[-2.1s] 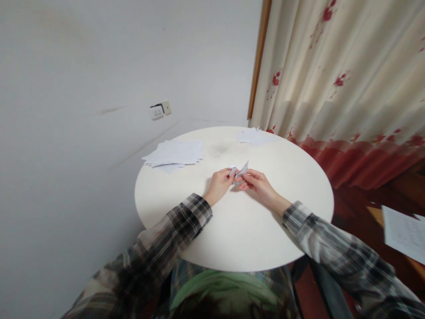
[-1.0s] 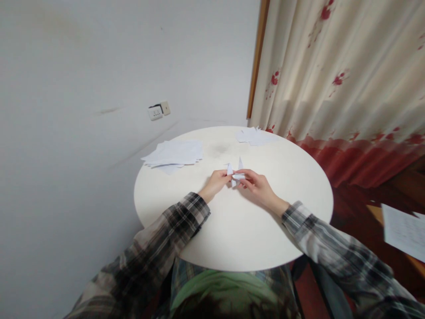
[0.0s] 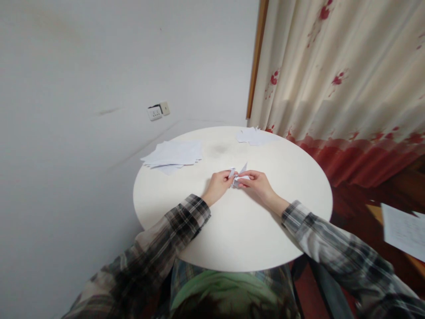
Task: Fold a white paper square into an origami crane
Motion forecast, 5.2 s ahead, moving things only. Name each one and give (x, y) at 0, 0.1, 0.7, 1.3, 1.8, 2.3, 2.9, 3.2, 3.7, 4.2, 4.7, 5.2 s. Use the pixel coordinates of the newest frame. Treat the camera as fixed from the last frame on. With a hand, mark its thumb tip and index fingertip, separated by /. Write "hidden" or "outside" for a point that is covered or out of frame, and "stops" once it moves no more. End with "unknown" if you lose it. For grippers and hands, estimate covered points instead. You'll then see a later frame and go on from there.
left hand: (235, 177)/(239, 176) (235, 176)/(239, 175) (237, 176)/(240, 177) (240, 181)/(243, 176) (238, 182)/(242, 179) (239, 184)/(242, 181) (234, 174)/(235, 170) (235, 174)/(235, 170) (238, 182)/(240, 177) (235, 186)/(240, 181) (234, 180)/(236, 181) (236, 183)/(235, 186)
right hand: (238, 180)/(239, 177) (238, 180)/(239, 176) (241, 180)/(239, 179) (243, 179)/(240, 178) (252, 184)/(240, 184) (251, 191)/(239, 189) (251, 173)/(249, 171) (245, 174)/(242, 175) (247, 177)/(249, 176) (250, 181)/(247, 180) (251, 184)/(245, 185) (252, 188)/(244, 188)

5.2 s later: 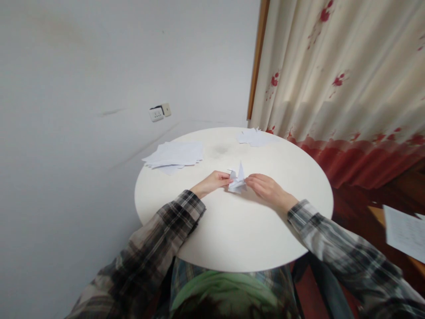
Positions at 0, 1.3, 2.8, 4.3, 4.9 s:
right hand: (251, 188)/(243, 187) (247, 180)/(249, 179) (248, 181)/(250, 183) (249, 180)/(249, 179) (249, 178)/(249, 177)

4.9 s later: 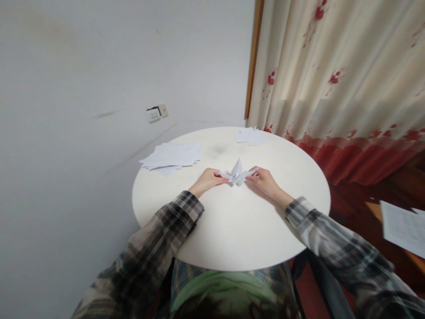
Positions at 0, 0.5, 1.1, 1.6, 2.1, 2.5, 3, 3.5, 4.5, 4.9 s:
left hand: (231, 180)/(227, 183) (230, 178)/(228, 180) (232, 173)/(232, 170) (229, 176)/(230, 170) (236, 175)/(233, 175) (232, 174)/(232, 172) (237, 182)/(238, 178) (237, 178)/(233, 176) (237, 179)/(236, 176) (231, 172)/(228, 172)
right hand: (247, 177)/(247, 176) (247, 175)/(248, 175) (246, 178)/(247, 177) (251, 173)/(251, 174) (248, 174)/(248, 176) (247, 177)/(247, 177) (254, 172)/(247, 168) (250, 172)/(249, 177) (249, 178)/(261, 181) (246, 172)/(241, 181)

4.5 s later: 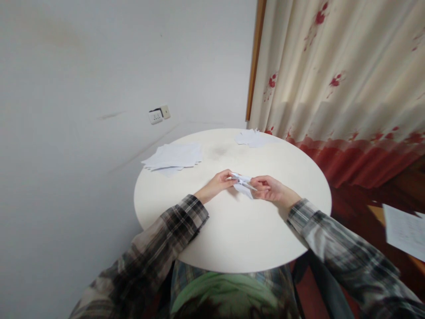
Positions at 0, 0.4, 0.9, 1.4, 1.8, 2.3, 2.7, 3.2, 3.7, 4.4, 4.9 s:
white origami crane: (242, 183) (236, 174) (235, 176) (238, 179) (241, 182) (241, 181) (240, 182) (236, 175) (239, 176) stops
left hand: (238, 182)/(237, 179) (233, 175)/(229, 174) (232, 177)/(231, 176) (234, 180)/(234, 179) (236, 181)/(233, 179) (236, 180)/(233, 176) (237, 180)/(233, 177) (234, 174)/(232, 176) (236, 176)/(231, 178) (235, 175)/(229, 178) (238, 180)/(236, 181)
right hand: (251, 181)/(263, 184) (247, 175)/(243, 184) (248, 185)/(245, 186) (256, 177)/(249, 173) (249, 178)/(251, 183) (249, 181)/(258, 183) (249, 182)/(261, 186) (247, 176)/(245, 174) (251, 173)/(250, 186) (241, 188)/(239, 186) (248, 188)/(244, 190)

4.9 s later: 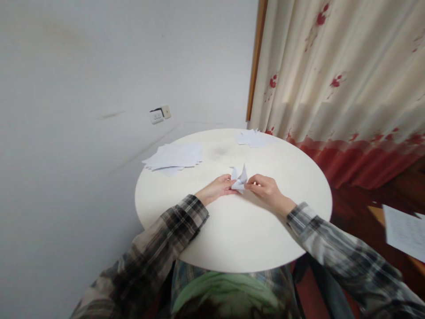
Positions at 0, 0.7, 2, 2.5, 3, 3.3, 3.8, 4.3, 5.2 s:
white origami crane: (239, 179) (238, 181) (241, 180) (240, 179) (241, 181) (241, 182) (240, 179) (240, 179) (268, 160)
left hand: (238, 180)/(236, 181) (239, 184)/(239, 184) (237, 182)/(235, 182) (237, 182)/(232, 182) (238, 183)/(235, 185) (238, 183)/(235, 185) (237, 181)/(235, 182) (238, 181)/(235, 182) (227, 172)/(226, 169)
right hand: (248, 188)/(244, 190) (250, 193)/(247, 196) (247, 180)/(249, 183) (250, 180)/(249, 181) (254, 173)/(250, 166) (252, 178)/(252, 181) (251, 177)/(250, 176) (248, 178)/(247, 185) (277, 163)/(274, 164)

